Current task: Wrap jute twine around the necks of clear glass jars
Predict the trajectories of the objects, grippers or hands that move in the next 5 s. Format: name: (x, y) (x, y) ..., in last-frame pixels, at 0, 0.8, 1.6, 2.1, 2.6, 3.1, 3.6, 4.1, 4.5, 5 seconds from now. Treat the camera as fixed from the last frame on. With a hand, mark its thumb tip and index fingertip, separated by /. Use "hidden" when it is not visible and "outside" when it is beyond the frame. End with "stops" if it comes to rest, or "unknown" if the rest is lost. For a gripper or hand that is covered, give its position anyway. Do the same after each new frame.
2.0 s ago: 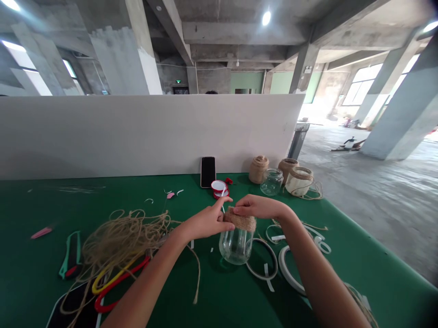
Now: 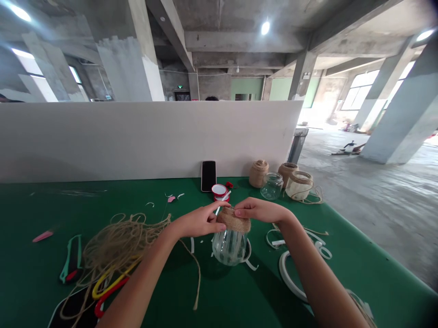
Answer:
left hand: (226, 228)/(230, 207) (224, 221)/(227, 204) (225, 225)/(228, 211) (227, 220)/(228, 207) (226, 229)/(224, 218) (229, 227)/(227, 215) (229, 221)/(227, 202) (227, 220)/(227, 203) (232, 225)/(230, 206) (227, 222)/(228, 203)
right hand: (236, 213)/(244, 223) (240, 209)/(249, 219) (239, 208)/(250, 218) (241, 205)/(251, 215) unknown

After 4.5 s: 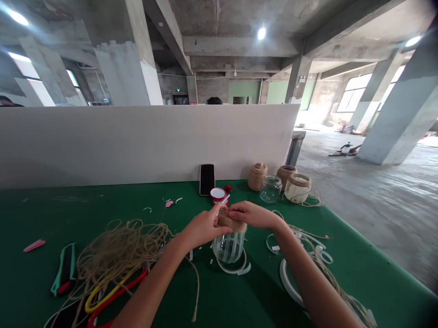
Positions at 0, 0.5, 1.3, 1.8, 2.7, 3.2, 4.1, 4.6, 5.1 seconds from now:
clear glass jar with twine-wrapped neck: (229, 239) (232, 240) (236, 244) (236, 245) (240, 244) (240, 243) (222, 246) (225, 250) (228, 250)
jute twine strand: (232, 222) (234, 223) (238, 226) (237, 226) (240, 226) (241, 223) (224, 225) (227, 228) (231, 230)
left hand: (232, 231)/(229, 211) (226, 228)/(227, 208) (231, 233)/(233, 212) (227, 232)/(229, 213) (228, 233)/(230, 210) (226, 227)/(227, 210) (218, 235)/(220, 220) (225, 236)/(225, 223) (220, 233)/(222, 215)
right hand: (228, 215)/(236, 223) (236, 215)/(241, 223) (235, 216)/(243, 224) (241, 218)/(244, 226) (237, 215)/(244, 224) (242, 211)/(247, 222) (233, 217)/(231, 225) (225, 218)/(235, 227) (233, 221)/(243, 228)

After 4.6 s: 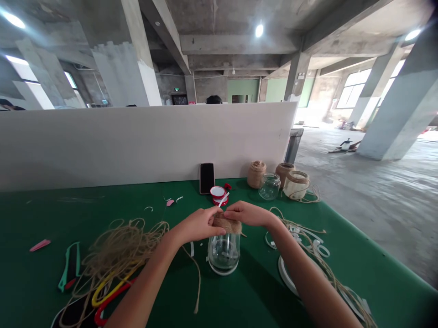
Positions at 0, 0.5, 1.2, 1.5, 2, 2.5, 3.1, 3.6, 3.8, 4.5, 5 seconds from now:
clear glass jar with twine-wrapped neck: (224, 245) (227, 245) (229, 247) (230, 249) (230, 249) (229, 249) (231, 244) (244, 261) (233, 251) (235, 250) (237, 250)
jute twine strand: (227, 224) (230, 226) (235, 230) (234, 231) (235, 232) (233, 230) (235, 227) (244, 240) (234, 232) (237, 231) (239, 231)
left hand: (225, 232)/(224, 220) (219, 229)/(222, 212) (222, 231)/(226, 217) (221, 231)/(224, 219) (221, 229)/(223, 218) (224, 233)/(228, 214) (224, 230)/(226, 209) (231, 249)/(234, 227) (227, 242)/(227, 223) (231, 238)/(231, 220) (227, 235)/(231, 215)
right hand: (224, 214)/(234, 223) (232, 217)/(242, 224) (228, 218)/(245, 223) (226, 219)/(241, 226) (231, 220)/(244, 225) (236, 222)/(245, 229) (240, 219)/(251, 225) (244, 230)/(253, 236) (238, 224)/(246, 231) (234, 222)/(245, 227) (240, 224)/(252, 226)

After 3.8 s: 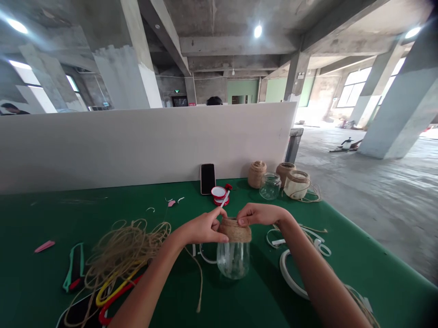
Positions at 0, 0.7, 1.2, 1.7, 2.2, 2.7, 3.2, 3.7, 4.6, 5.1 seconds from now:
clear glass jar with twine-wrapped neck: (234, 251) (236, 249) (238, 249) (239, 249) (242, 249) (244, 252) (245, 252) (246, 254) (231, 275) (232, 275)
jute twine strand: (235, 231) (238, 231) (240, 231) (241, 232) (243, 230) (244, 231) (244, 231) (247, 236) (233, 251) (235, 252)
left hand: (228, 242)/(227, 223) (232, 238)/(232, 220) (228, 234)/(232, 215) (230, 235)/(232, 215) (234, 236)/(237, 219) (238, 238)/(239, 216) (241, 238)/(240, 217) (244, 242)/(243, 219) (223, 258)/(229, 232) (224, 258)/(229, 230)
right hand: (239, 224)/(247, 230) (235, 222)/(246, 226) (241, 223)/(253, 226) (243, 224)/(255, 226) (243, 226)/(247, 228) (251, 241)/(242, 225) (254, 240)/(245, 226) (242, 220)/(253, 235) (240, 236)/(251, 247) (243, 237)/(254, 248)

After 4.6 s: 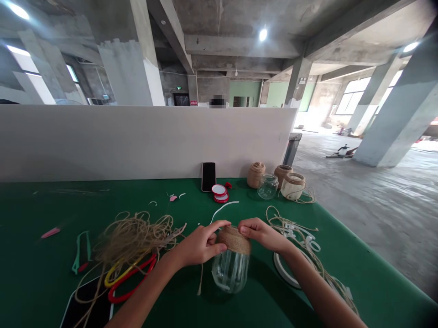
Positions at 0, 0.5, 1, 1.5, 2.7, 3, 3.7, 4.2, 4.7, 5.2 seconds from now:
clear glass jar with twine-wrapped neck: (231, 261) (232, 262) (235, 266) (237, 270) (242, 293) (230, 270) (232, 281) (237, 284) (235, 278) (235, 283)
jute twine strand: (233, 241) (235, 242) (239, 247) (239, 249) (245, 263) (235, 252) (237, 258) (241, 260) (240, 257) (241, 260)
left hand: (224, 247)/(229, 225) (225, 247)/(230, 223) (232, 255)/(234, 229) (235, 260)/(236, 229) (240, 271)/(239, 249) (233, 261)/(235, 233) (233, 270)/(234, 242) (238, 275)/(238, 238) (230, 263)/(232, 233) (240, 274)/(240, 239)
right hand: (240, 228)/(249, 238) (243, 228)/(252, 240) (245, 236)/(254, 246) (241, 234)/(253, 246) (237, 241)/(255, 253) (240, 237)/(252, 248) (241, 244)/(254, 255) (239, 247)/(253, 260) (244, 245)/(258, 255) (239, 243)/(245, 261)

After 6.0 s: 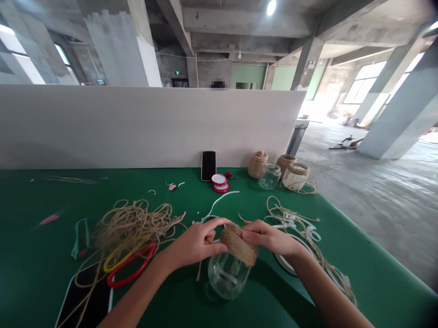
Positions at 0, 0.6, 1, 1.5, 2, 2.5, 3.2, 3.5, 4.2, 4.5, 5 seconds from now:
clear glass jar with twine-wrapped neck: (231, 264) (232, 261) (231, 259) (234, 266) (239, 270) (239, 268) (240, 270) (233, 270) (227, 269) stops
jute twine strand: (238, 245) (239, 243) (239, 241) (241, 248) (246, 251) (246, 249) (247, 251) (242, 251) stops
left hand: (228, 248)/(231, 222) (228, 243)/(230, 225) (230, 240)/(230, 219) (238, 256)/(233, 228) (243, 265)/(235, 228) (228, 246)/(221, 244) (233, 249)/(226, 242) (231, 250)/(232, 232) (237, 264)/(228, 233) (227, 253)/(227, 232) (222, 243)/(212, 246)
right hand: (243, 233)/(250, 249) (244, 233)/(256, 246) (246, 235)/(257, 247) (249, 243)/(264, 249) (243, 236)/(256, 248) (244, 233)/(259, 244) (247, 237)/(263, 245) (248, 239)/(262, 247) (238, 236)/(243, 252) stops

